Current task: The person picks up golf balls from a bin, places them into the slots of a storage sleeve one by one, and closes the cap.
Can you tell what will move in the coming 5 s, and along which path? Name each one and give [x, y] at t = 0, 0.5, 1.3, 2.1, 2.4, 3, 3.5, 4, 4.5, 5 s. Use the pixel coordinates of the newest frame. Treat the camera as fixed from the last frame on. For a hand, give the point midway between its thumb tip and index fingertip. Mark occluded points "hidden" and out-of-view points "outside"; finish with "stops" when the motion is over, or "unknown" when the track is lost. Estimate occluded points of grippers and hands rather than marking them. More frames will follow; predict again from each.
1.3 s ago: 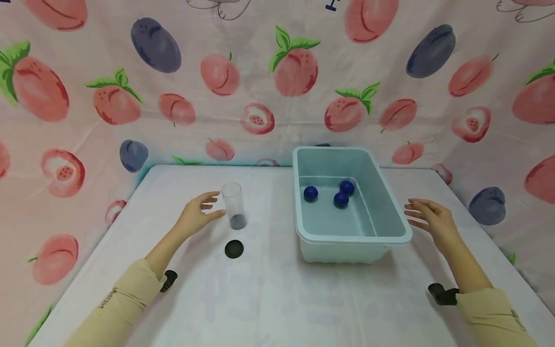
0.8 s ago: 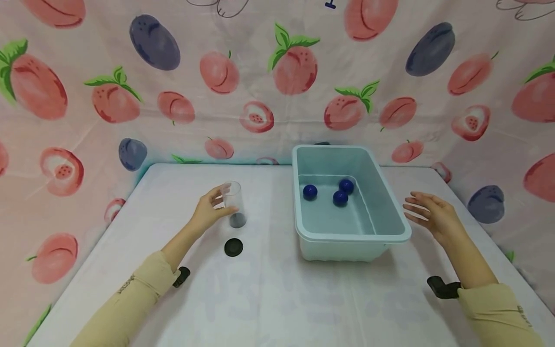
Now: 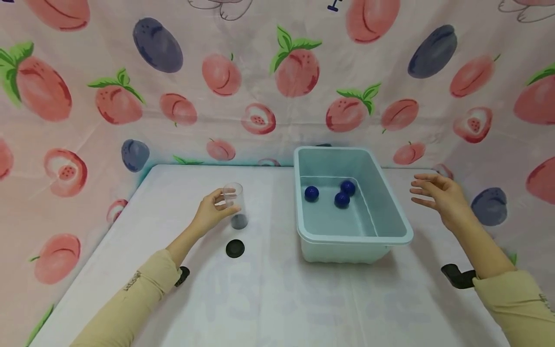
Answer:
right hand: [416, 179] [402, 166] [364, 150] [331, 164] [324, 165] [314, 171] [313, 180] [308, 186] [309, 190] [308, 191]

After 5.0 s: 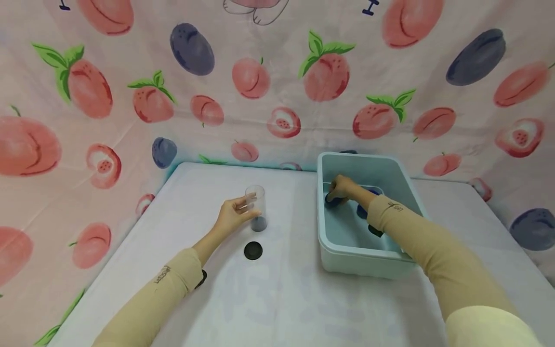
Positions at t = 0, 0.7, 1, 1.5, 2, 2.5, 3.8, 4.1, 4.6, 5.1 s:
clear plastic tube: [256, 208] [257, 208] [258, 208] [257, 208] [257, 208] [268, 205] [297, 194] [298, 195] [296, 196] [294, 198]
blue golf ball: [331, 200] [339, 195] [340, 193] [344, 188] [344, 184] [343, 179] [285, 210] [285, 212] [283, 213] [281, 214]
left hand: [259, 204] [260, 204] [260, 204] [260, 205] [260, 203] [272, 197] [306, 184] [305, 186] stops
right hand: [330, 197] [338, 193] [338, 192] [341, 186] [342, 180] [342, 174] [331, 160] [341, 162] [350, 165] [355, 171]

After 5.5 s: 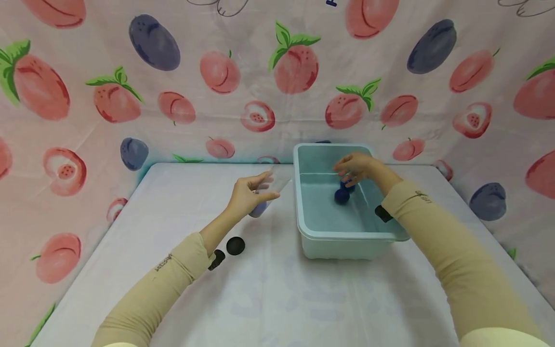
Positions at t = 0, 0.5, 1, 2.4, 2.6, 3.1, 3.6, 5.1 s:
clear plastic tube: [270, 192] [269, 193] [268, 196] [267, 200] [268, 200] [271, 197] [272, 195] [282, 190]
blue golf ball: [257, 209] [257, 211] [255, 213] [254, 216] [255, 217] [258, 214] [260, 212] [271, 208]
blue golf ball: [342, 196] [342, 196] [342, 196] [344, 195] [344, 194] [338, 184] [338, 177] [322, 163]
left hand: [278, 182] [277, 183] [275, 186] [275, 191] [277, 191] [280, 189] [280, 185] [289, 179]
right hand: [335, 169] [340, 182] [338, 187] [340, 193] [339, 191] [337, 181] [335, 173] [322, 157]

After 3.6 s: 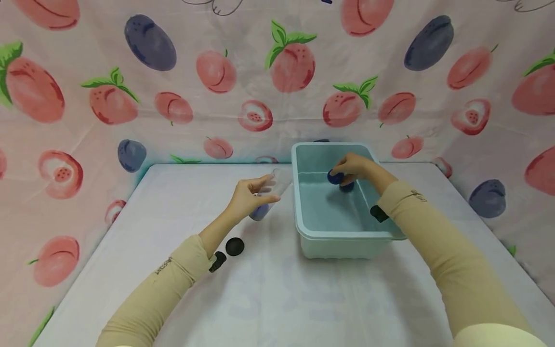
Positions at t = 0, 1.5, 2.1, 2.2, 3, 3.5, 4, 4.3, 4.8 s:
clear plastic tube: [270, 195] [280, 190] [282, 189] [282, 189] [281, 189] [281, 188] [277, 187] stops
blue golf ball: [258, 212] [269, 207] [271, 206] [271, 206] [270, 206] [270, 206] [267, 205] stops
blue golf ball: [336, 176] [319, 162] [307, 163] [306, 164] [279, 190] [279, 189] [275, 188] stops
left hand: [278, 185] [287, 179] [289, 178] [289, 178] [289, 178] [289, 178] [285, 178] stops
right hand: [333, 172] [319, 156] [306, 157] [306, 157] [308, 155] [315, 156] [318, 157] [324, 157] [329, 161]

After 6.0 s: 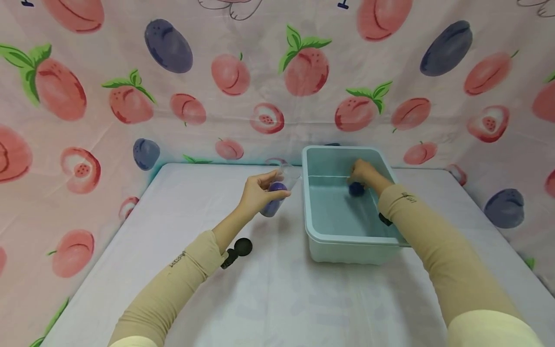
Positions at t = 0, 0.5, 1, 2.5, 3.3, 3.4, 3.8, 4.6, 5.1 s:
blue golf ball: [356, 189] [356, 189] [349, 193] [344, 183] [338, 171] [336, 171] [335, 168] [326, 166] [317, 165]
right hand: [352, 181] [355, 180] [350, 188] [342, 181] [337, 167] [335, 166] [335, 163] [325, 161] [317, 160]

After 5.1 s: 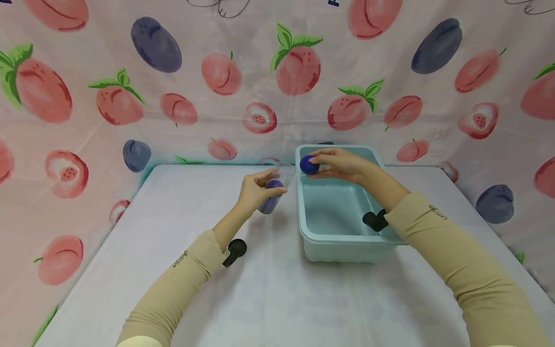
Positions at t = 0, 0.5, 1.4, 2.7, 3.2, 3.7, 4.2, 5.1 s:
clear plastic tube: [276, 189] [279, 189] [268, 190] [240, 199] [230, 203] [218, 208] stops
blue golf ball: [267, 205] [269, 206] [263, 207] [238, 213] [229, 219] [220, 222] stops
blue golf ball: [274, 189] [277, 190] [267, 193] [239, 201] [230, 206] [219, 212] stops
blue golf ball: [310, 165] [296, 166] [271, 178] [241, 186] [230, 192] [216, 197] stops
left hand: [283, 179] [286, 180] [276, 179] [247, 188] [236, 193] [222, 197] [220, 200] [219, 205]
right hand: [310, 160] [302, 159] [300, 159] [263, 211] [241, 235] [237, 246] stops

